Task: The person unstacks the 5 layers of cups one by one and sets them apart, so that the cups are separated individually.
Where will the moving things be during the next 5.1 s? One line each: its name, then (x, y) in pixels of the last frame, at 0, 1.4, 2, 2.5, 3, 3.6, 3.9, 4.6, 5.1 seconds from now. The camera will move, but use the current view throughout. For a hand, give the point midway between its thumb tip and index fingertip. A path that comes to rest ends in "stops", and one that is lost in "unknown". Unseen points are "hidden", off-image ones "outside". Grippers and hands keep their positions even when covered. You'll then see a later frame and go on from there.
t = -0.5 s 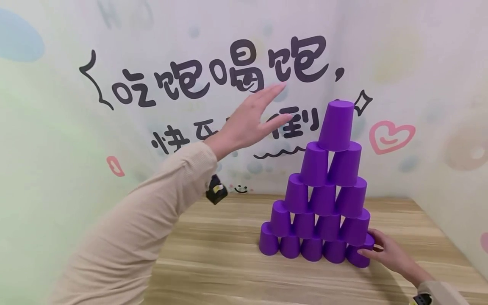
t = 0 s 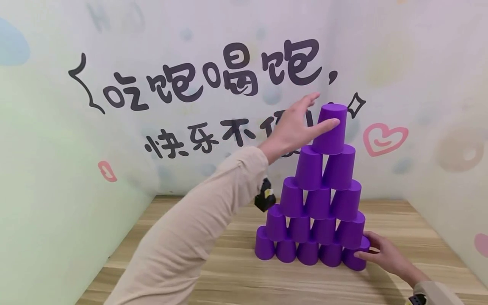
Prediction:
purple cup: (330, 129) (318, 121) (247, 126) (195, 171) (180, 211) (174, 221) stops
left hand: (326, 106) (318, 117) (250, 120) (199, 166) (183, 208) (178, 219) (177, 221) (175, 209) (214, 187)

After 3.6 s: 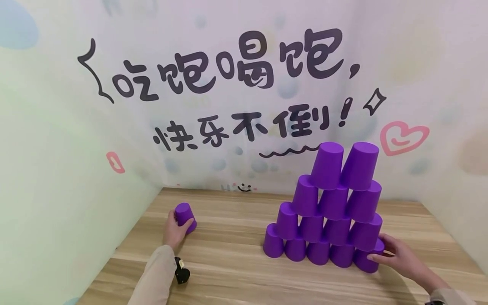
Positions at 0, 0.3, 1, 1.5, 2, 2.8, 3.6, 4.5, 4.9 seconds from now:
purple cup: (327, 165) (327, 165) (327, 165) (327, 165) (327, 165) (329, 166) (329, 165) (268, 159) (242, 174)
left hand: (186, 214) (185, 216) (184, 204) (226, 183) (284, 164) (336, 152) (333, 156) (273, 149) (245, 165)

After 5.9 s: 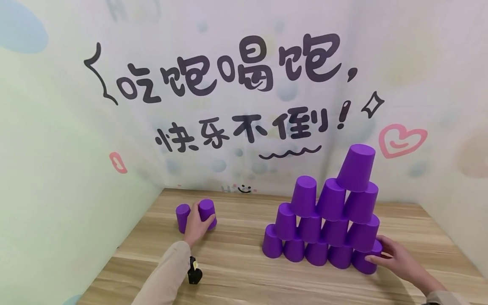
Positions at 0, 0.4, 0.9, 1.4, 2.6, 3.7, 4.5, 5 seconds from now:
purple cup: (356, 168) (356, 168) (356, 168) (356, 168) (357, 168) (326, 142) (235, 191) (228, 214)
left hand: (207, 207) (204, 214) (202, 212) (216, 184) (359, 153) (328, 133) (236, 183) (227, 207)

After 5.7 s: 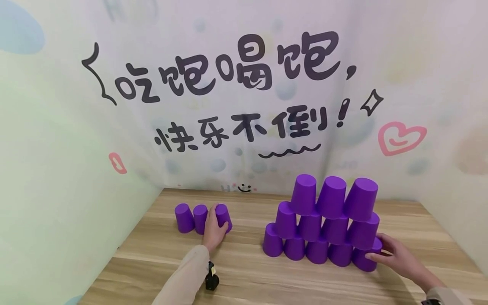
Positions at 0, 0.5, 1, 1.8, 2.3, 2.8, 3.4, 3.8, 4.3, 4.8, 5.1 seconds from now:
purple cup: (303, 194) (303, 194) (303, 194) (305, 194) (303, 191) (245, 173) (160, 219) (169, 236) stops
left hand: (221, 213) (221, 208) (250, 174) (305, 187) (300, 185) (243, 169) (160, 213) (167, 232) (170, 234) (170, 229) (171, 207)

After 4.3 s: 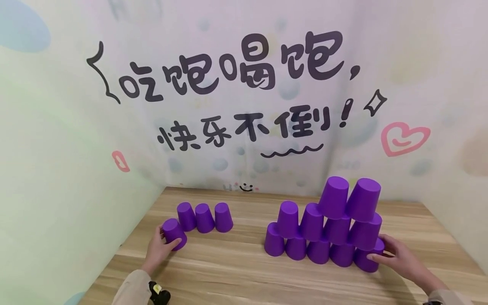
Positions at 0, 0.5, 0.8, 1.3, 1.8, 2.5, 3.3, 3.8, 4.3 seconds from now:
purple cup: (333, 197) (333, 197) (333, 197) (333, 197) (333, 197) (334, 198) (278, 188) (204, 204) (195, 229)
left hand: (172, 232) (172, 228) (174, 206) (237, 180) (315, 183) (334, 190) (278, 183) (203, 199) (193, 224)

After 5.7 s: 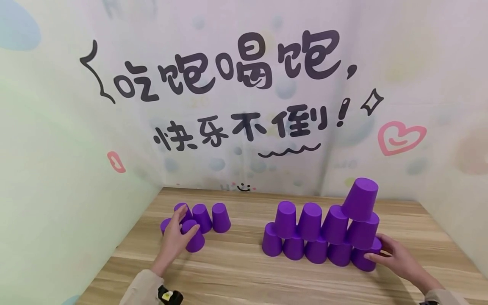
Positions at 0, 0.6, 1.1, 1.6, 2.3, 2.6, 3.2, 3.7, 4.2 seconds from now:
purple cup: (361, 199) (361, 199) (361, 199) (363, 199) (363, 190) (342, 182) (257, 182) (222, 213) (217, 234)
left hand: (192, 215) (259, 189) (341, 191) (367, 188) (366, 181) (345, 172) (258, 174) (222, 204) (218, 226)

